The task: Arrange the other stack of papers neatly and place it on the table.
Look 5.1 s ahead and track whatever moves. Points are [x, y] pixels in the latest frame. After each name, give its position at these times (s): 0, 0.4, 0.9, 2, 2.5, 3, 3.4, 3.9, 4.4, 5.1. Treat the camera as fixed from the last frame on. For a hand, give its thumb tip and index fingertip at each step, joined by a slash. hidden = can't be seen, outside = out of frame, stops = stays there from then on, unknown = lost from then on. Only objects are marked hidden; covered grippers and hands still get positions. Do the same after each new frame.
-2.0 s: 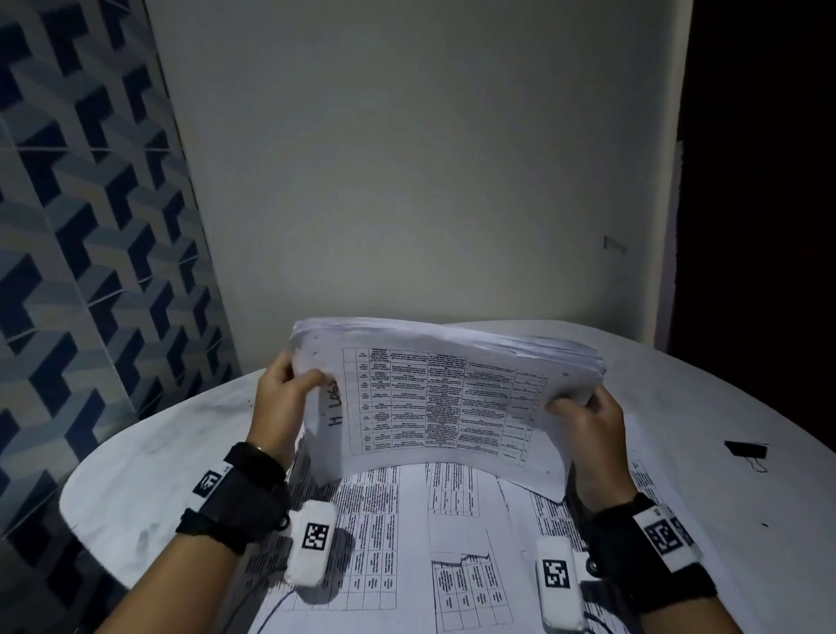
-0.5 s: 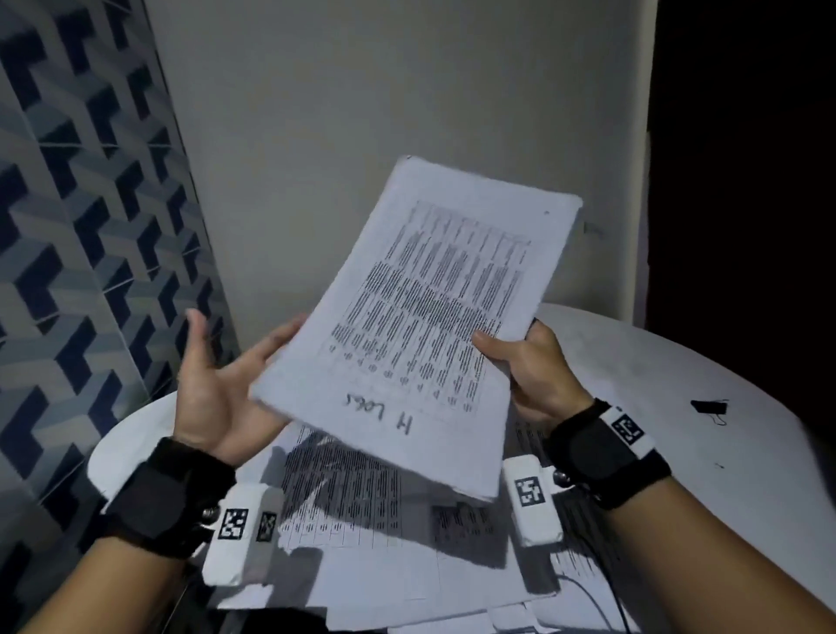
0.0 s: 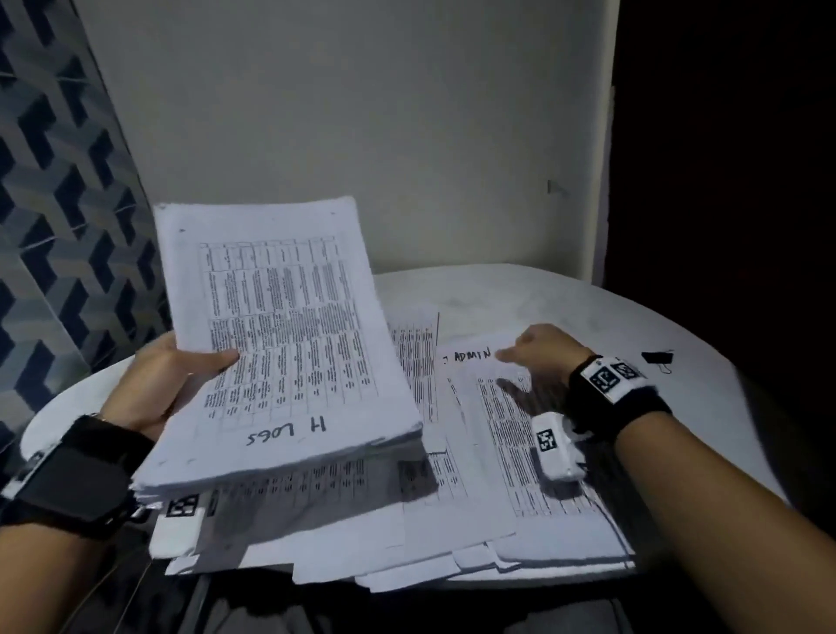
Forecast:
paper stack marked H LOGS: [277, 337] [248, 316] [242, 322] [73, 270] [54, 284] [58, 297] [160, 319] [258, 475] hidden hidden
loose papers marked H.R. / ADMIN: [496, 451] [508, 441] [480, 429] [419, 329] [395, 350] [373, 370] [484, 243] [403, 390] [393, 402] [365, 401]
left hand: [238, 358]/[248, 330] [210, 341]/[205, 306] [202, 350]/[201, 316] [31, 314]/[32, 306] [11, 333]/[7, 322] [0, 327]/[2, 331] [128, 342]/[109, 328] [292, 396]/[305, 393] [290, 404]/[306, 407] [301, 421]/[316, 394]
right hand: [484, 350]/[508, 363] [541, 408]/[565, 406] [503, 407]/[520, 394] [440, 314]/[448, 309] unknown

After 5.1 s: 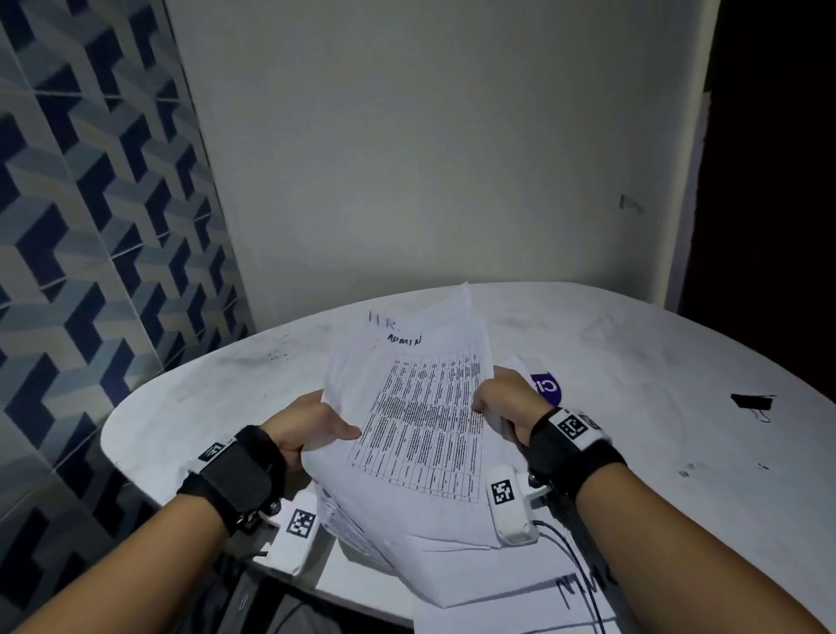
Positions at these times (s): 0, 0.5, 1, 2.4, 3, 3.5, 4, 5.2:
loose papers marked H.R. / ADMIN: [418, 425] [441, 280] [476, 248] [472, 295] [498, 253] [452, 285] [483, 304] [495, 359]
left hand: [354, 441]/[370, 414] [358, 321]/[344, 285] [400, 287]/[387, 243] [399, 259]/[378, 223] [442, 336]/[439, 326] [356, 326]/[359, 302] [396, 343]/[386, 316] [416, 298]/[402, 267]
right hand: [479, 406]/[479, 387] [481, 308]/[480, 287] [518, 265]/[523, 272] [523, 268]/[525, 265] [565, 262]/[563, 269] [614, 276]/[581, 275] [593, 326]/[598, 310] [599, 363]/[611, 330]

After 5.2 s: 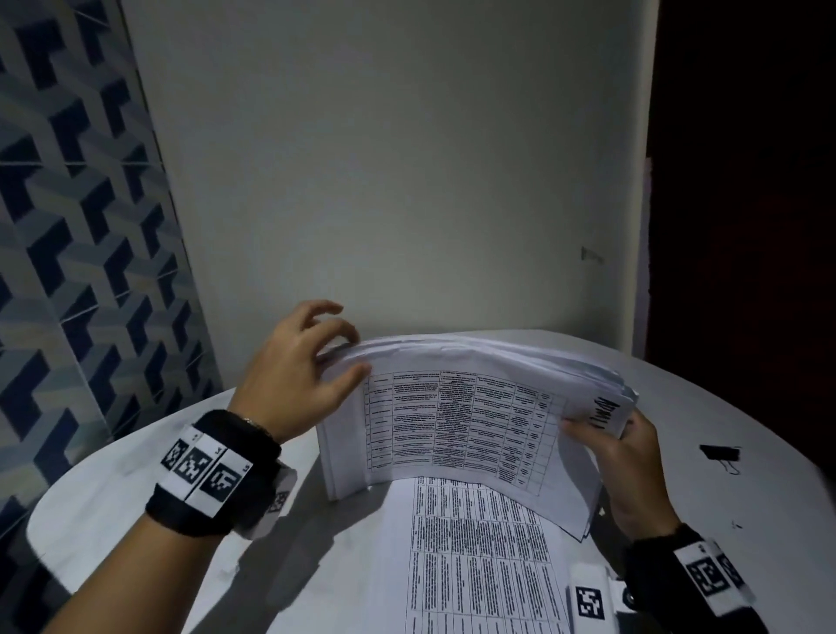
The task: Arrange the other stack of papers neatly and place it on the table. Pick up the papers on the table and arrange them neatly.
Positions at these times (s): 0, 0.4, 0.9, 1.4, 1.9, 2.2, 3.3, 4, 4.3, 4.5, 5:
loose papers marked H.R. / ADMIN: [457, 425] [456, 424] [455, 422] [460, 426] [473, 432] [526, 431] [451, 425] [456, 419] [439, 408] [420, 416] [273, 364]
paper stack marked ADMIN: [473, 556] [473, 556] [473, 556] [473, 556] [473, 556] [473, 556] [473, 556] [473, 556] [473, 556] [473, 556] [470, 601]
left hand: [373, 367]/[360, 334] [338, 389]/[347, 370] [349, 397]/[355, 363] [365, 397]/[368, 333] [443, 421]/[458, 330] [518, 411]/[522, 317] [329, 410]/[305, 367] [356, 416]/[364, 390] [335, 412]/[344, 393] [314, 432]/[326, 419] [223, 433]/[228, 430]
right hand: [563, 424]/[573, 389] [573, 424]/[582, 418] [564, 408]/[561, 386] [567, 413]/[565, 386] [566, 413]/[563, 384] [562, 412]/[560, 379] [563, 416]/[563, 394] [556, 433]/[546, 407] [548, 422]/[541, 392] [530, 425]/[524, 404] [485, 524]/[538, 516]

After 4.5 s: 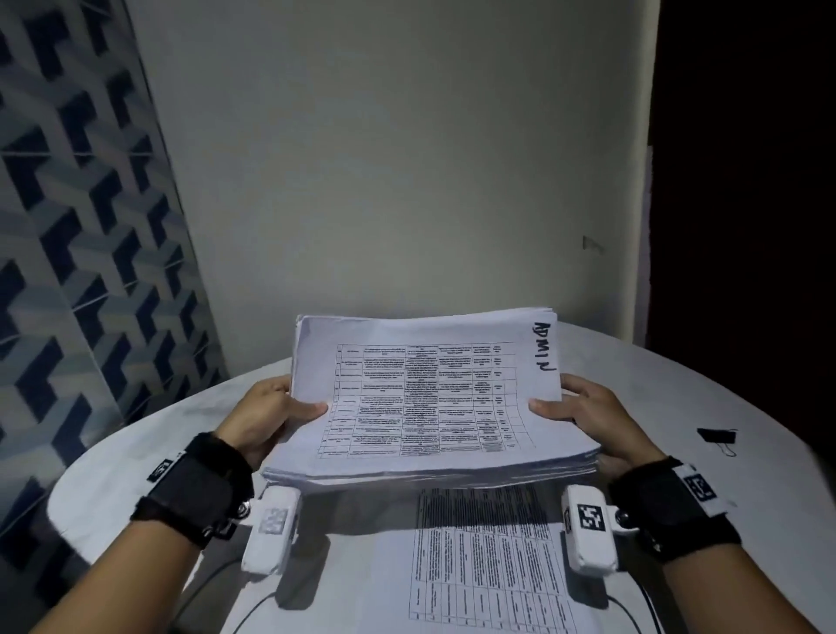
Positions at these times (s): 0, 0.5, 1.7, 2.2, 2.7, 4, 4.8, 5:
loose papers marked H.R. / ADMIN: [425, 399] [281, 349] [264, 362] [285, 388] hidden hidden hidden hidden
paper stack marked ADMIN: [481, 552] [478, 549] [486, 356] [413, 382] [437, 376] [456, 337] [462, 334] [459, 324]
left hand: [322, 413]/[333, 401] [234, 415]/[238, 413] [227, 429]/[211, 408] [320, 448]/[313, 423] [335, 454]/[338, 451] [388, 352]/[379, 310] [393, 321]/[390, 300] [391, 324]/[382, 283]
right hand: [531, 406]/[526, 387] [488, 502]/[538, 495] [541, 358]/[520, 349] [444, 396]/[441, 392] [473, 396]/[475, 384] [506, 350]/[521, 324] [523, 324]/[534, 304] [522, 327]/[530, 304]

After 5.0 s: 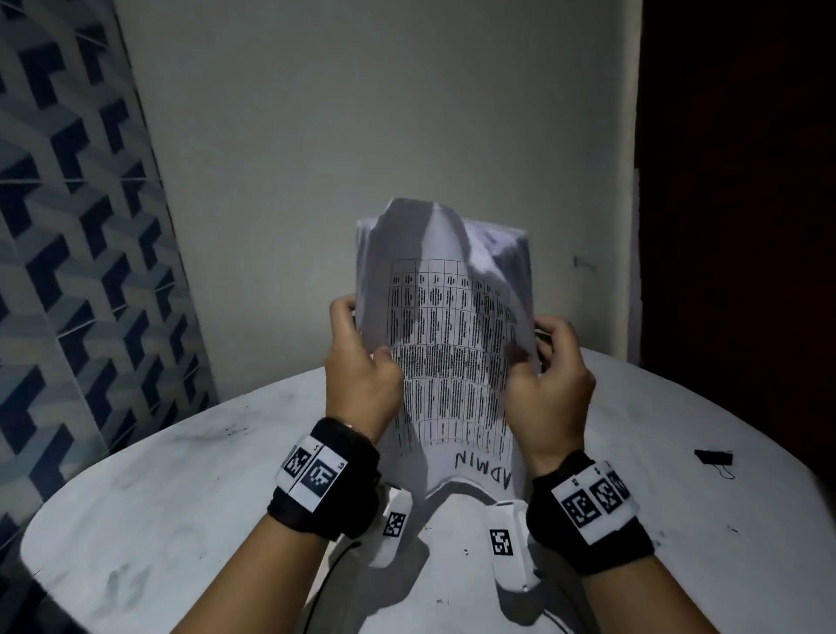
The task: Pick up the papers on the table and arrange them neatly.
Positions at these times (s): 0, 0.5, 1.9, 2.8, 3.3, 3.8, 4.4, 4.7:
paper stack marked ADMIN: [448, 353] [451, 379] [440, 398] [443, 409] [442, 409] [443, 413] [438, 408] [431, 411]
left hand: [381, 350]/[371, 309] [389, 394]/[384, 367] [345, 393]/[354, 376] [353, 385]/[346, 310] [356, 400]/[345, 370] [355, 403]/[358, 380] [349, 412]/[354, 388] [335, 423]/[342, 402]
right hand: [514, 352]/[521, 329] [505, 380]/[508, 357] [525, 376]/[523, 362] [530, 400]/[535, 373] [534, 396]/[540, 372] [537, 413]/[533, 390] [533, 417]/[528, 391] [528, 438]/[519, 412]

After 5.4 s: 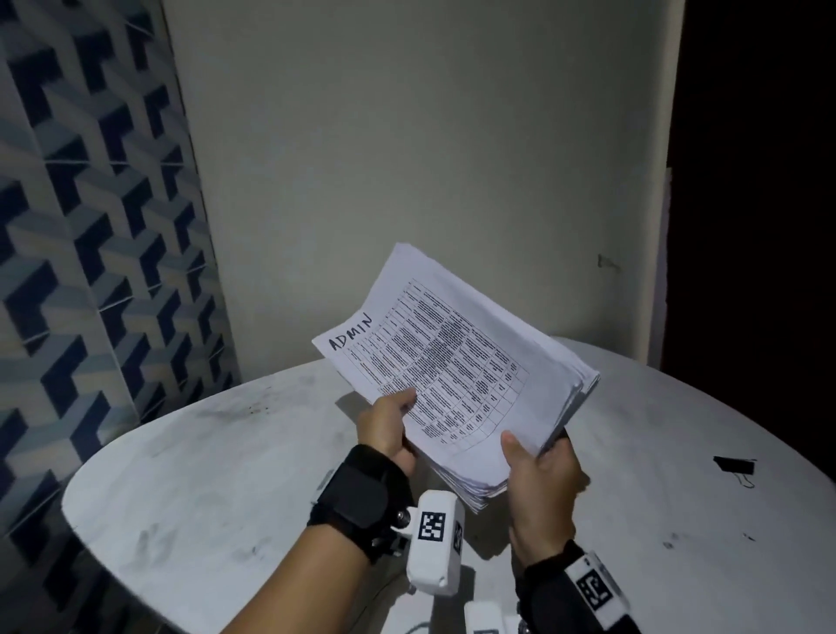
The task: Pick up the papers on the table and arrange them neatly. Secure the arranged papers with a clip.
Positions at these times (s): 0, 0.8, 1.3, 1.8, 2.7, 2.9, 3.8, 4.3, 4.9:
paper stack marked ADMIN: [451, 366] [456, 359] [452, 381] [461, 396] [456, 400] [454, 401] [457, 408] [455, 407] [458, 401]
black binder clip: [734, 467] [734, 467] [734, 467] [722, 451] [671, 437] [666, 447] [612, 351] [525, 244] [518, 210]
left hand: [419, 400]/[420, 397] [429, 378]/[419, 367] [428, 377]/[418, 382] [430, 393]/[430, 379] [427, 395]/[428, 380] [426, 395]/[427, 380] [424, 398]/[427, 385] [423, 400]/[417, 397] [426, 399]/[406, 423]
right hand: [505, 434]/[519, 419] [501, 440]/[517, 416] [717, 426]/[723, 437] [730, 425]/[739, 465] [673, 438]/[681, 439] [649, 439]/[654, 443] [601, 364]/[625, 334] [530, 283]/[574, 272] [532, 265]/[581, 268]

